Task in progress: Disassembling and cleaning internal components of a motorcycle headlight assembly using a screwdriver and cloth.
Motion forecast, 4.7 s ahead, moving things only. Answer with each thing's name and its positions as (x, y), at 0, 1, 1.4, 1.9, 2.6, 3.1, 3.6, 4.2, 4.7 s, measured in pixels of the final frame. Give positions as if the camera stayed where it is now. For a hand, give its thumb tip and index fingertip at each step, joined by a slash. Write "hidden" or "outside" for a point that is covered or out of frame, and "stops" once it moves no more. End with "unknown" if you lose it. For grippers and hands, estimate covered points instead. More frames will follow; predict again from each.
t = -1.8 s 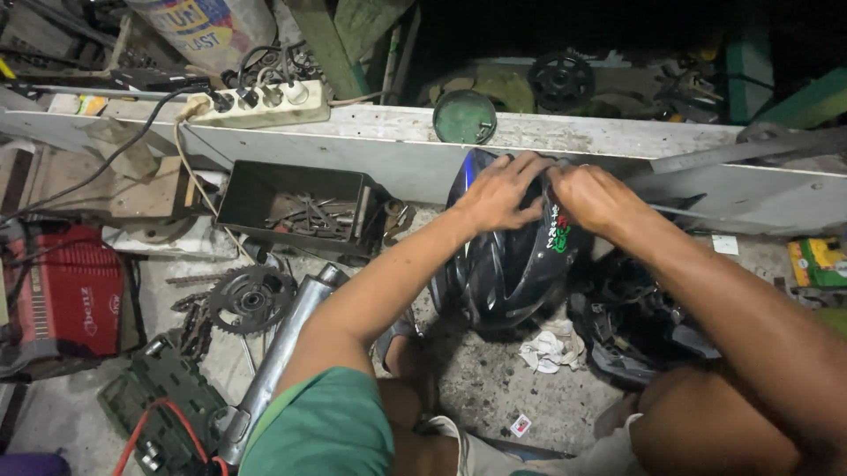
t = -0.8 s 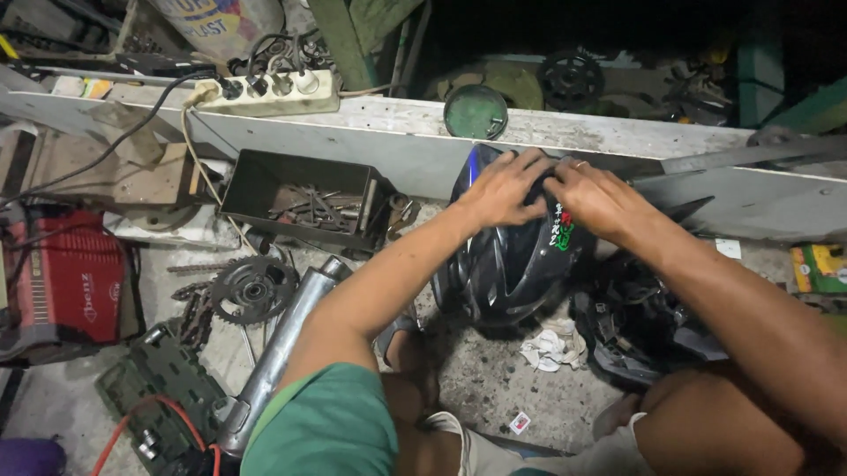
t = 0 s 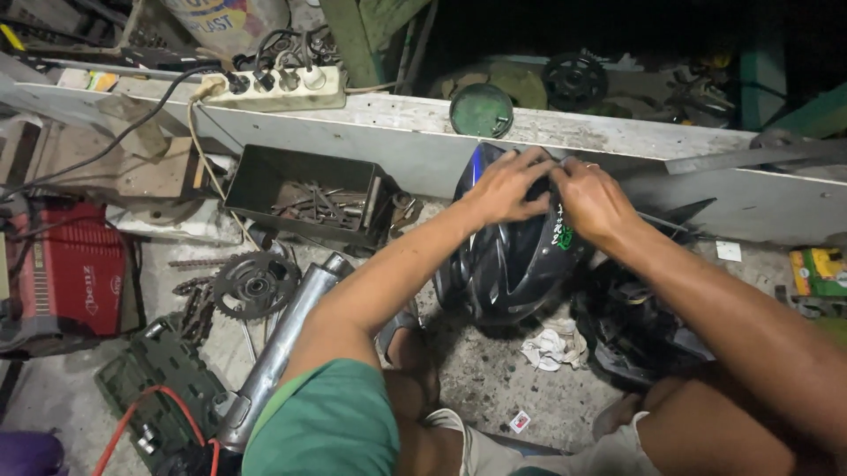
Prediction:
dark-handled screwdriver: (639, 214) hidden hidden hidden (612, 214) (635, 211) (626, 200) (612, 182) (682, 283)
small metal screw: hidden hidden hidden (555, 190) (560, 166) (554, 149) hidden hidden hidden
left hand: (545, 202)/(550, 172) (542, 197)/(549, 172) (542, 193)/(547, 171) (546, 195)/(547, 174) (545, 193)/(546, 175) (551, 197)/(551, 182) (537, 198)/(539, 176) (540, 211)/(550, 149) (540, 224)/(562, 216)
right hand: (572, 204)/(554, 173) (568, 200)/(555, 182) (565, 199)/(560, 185) (562, 197)/(560, 186) (569, 185)/(564, 161) (558, 153)/(556, 144) (503, 125)/(487, 114) (615, 192)/(590, 146) (719, 318)/(747, 292)

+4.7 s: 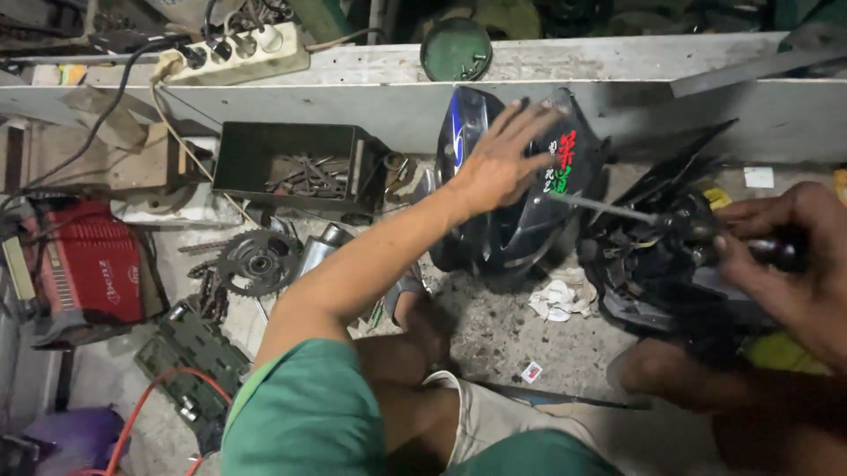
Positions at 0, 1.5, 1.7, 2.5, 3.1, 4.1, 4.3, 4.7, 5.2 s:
dark-handled screwdriver: (682, 226) (622, 244) (618, 241) (621, 208) (629, 227) (620, 225) (618, 224) (615, 232) (623, 226)
small metal screw: (536, 200) (536, 200) (546, 207) hidden hidden (553, 194) stops
left hand: (531, 173)/(553, 162) (534, 214)/(541, 201) (533, 215)/(540, 200) (531, 202)/(543, 188) (533, 201)/(547, 189) (526, 207)/(550, 187) stops
right hand: (723, 262)/(756, 230) (635, 262)/(653, 232) (633, 251)/(641, 237) (610, 213)/(603, 232) (638, 234)/(616, 260) (673, 259)/(658, 226) (632, 237)/(665, 230) (613, 259)/(651, 241) (648, 250)/(676, 246)

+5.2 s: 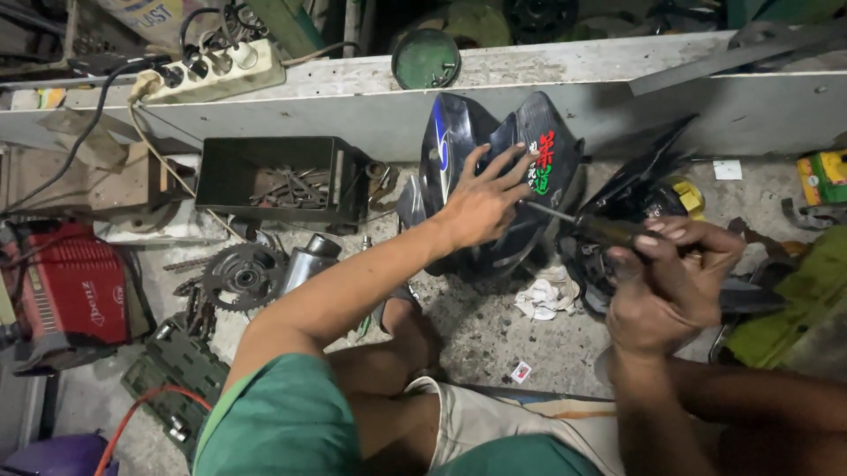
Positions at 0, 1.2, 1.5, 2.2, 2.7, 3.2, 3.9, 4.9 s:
right hand: (616, 249)/(642, 244) (651, 247)/(664, 216) (637, 255)/(645, 222) (643, 258)/(664, 226) (633, 259)/(653, 228) (618, 264)/(633, 246) (635, 256)/(639, 236) (636, 236)/(663, 223)

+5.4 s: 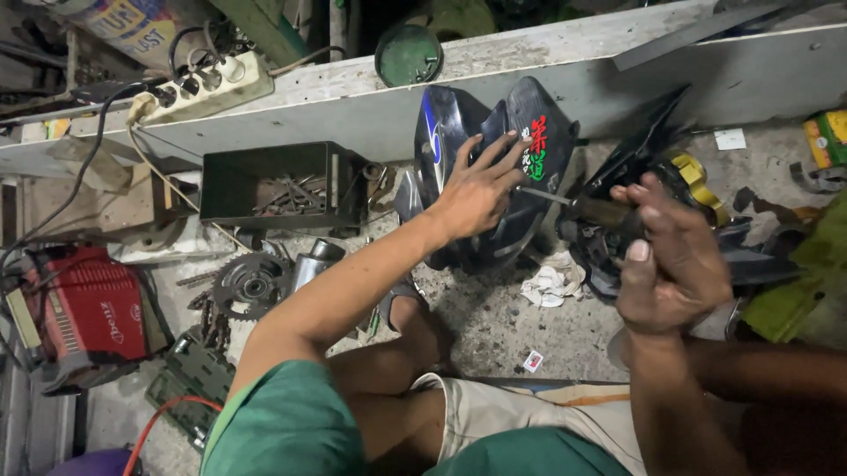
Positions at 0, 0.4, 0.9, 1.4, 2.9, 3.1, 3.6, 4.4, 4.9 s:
dark-handled screwdriver: (586, 206) (586, 204) (585, 205) (587, 205) (593, 203) (592, 204) (599, 198) stops
right hand: (638, 239)/(648, 213) (632, 236)/(631, 213) (619, 226)/(635, 216) (612, 225)/(643, 200) (642, 229)/(654, 200) (632, 220)/(661, 199) (653, 210)/(683, 190) (653, 206)/(688, 189) (656, 215)/(670, 180)

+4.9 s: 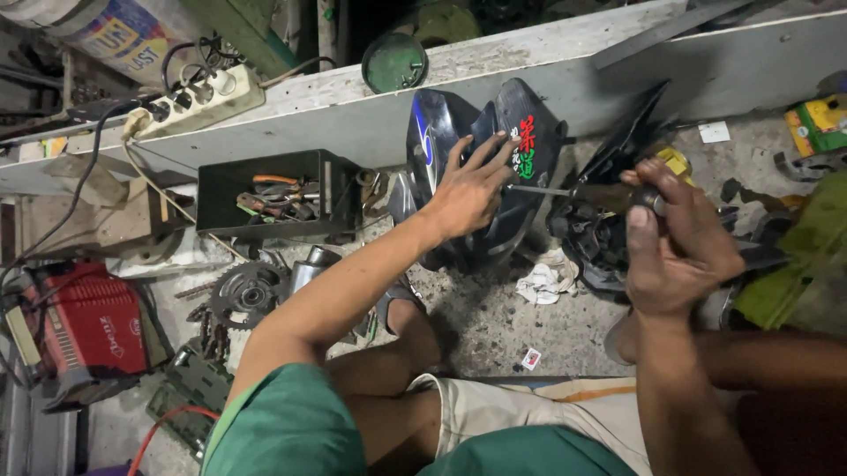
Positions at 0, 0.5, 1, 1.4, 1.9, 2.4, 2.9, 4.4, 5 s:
right hand: (640, 207)/(652, 172) (640, 203)/(656, 175) (633, 200)/(674, 170) (616, 203)/(655, 166) (612, 217)/(640, 190) (614, 214)/(632, 200) (625, 206)/(650, 186) (626, 220)/(654, 192) (652, 219)/(663, 184)

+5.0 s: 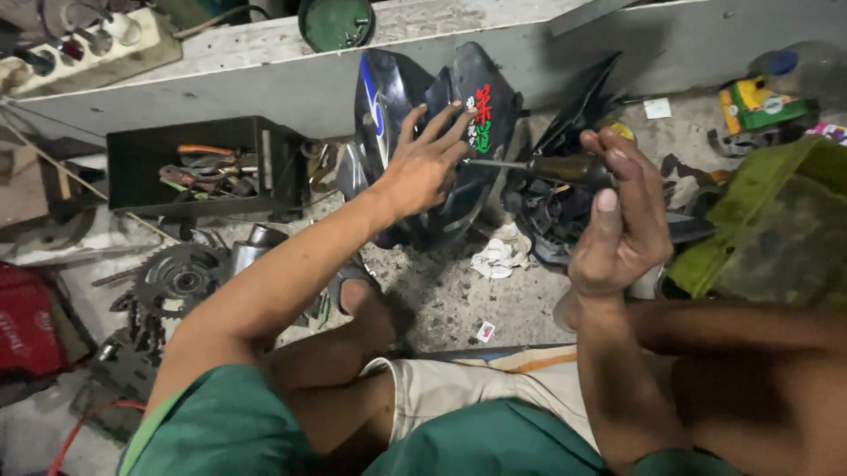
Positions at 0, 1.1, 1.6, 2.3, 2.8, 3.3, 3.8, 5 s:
dark-handled screwdriver: (541, 168) (542, 168) (545, 165) (548, 165) (545, 162) (546, 175) (487, 270) (469, 260)
small metal screw: (467, 161) (465, 161) (466, 161) (465, 160) (465, 159) hidden hidden (491, 125)
left hand: (447, 166)/(463, 154) (442, 170)/(458, 151) (442, 171)/(460, 150) (443, 172)/(459, 151) (442, 172)/(461, 151) (443, 176)/(468, 137) (445, 165)/(457, 117) (440, 183)/(463, 133)
right hand: (605, 190)/(617, 152) (593, 180)/(624, 156) (608, 181)/(632, 143) (610, 193)/(660, 138) (570, 185)/(627, 136) (542, 183)/(555, 138) (481, 245)/(479, 243) (500, 129)/(514, 120)

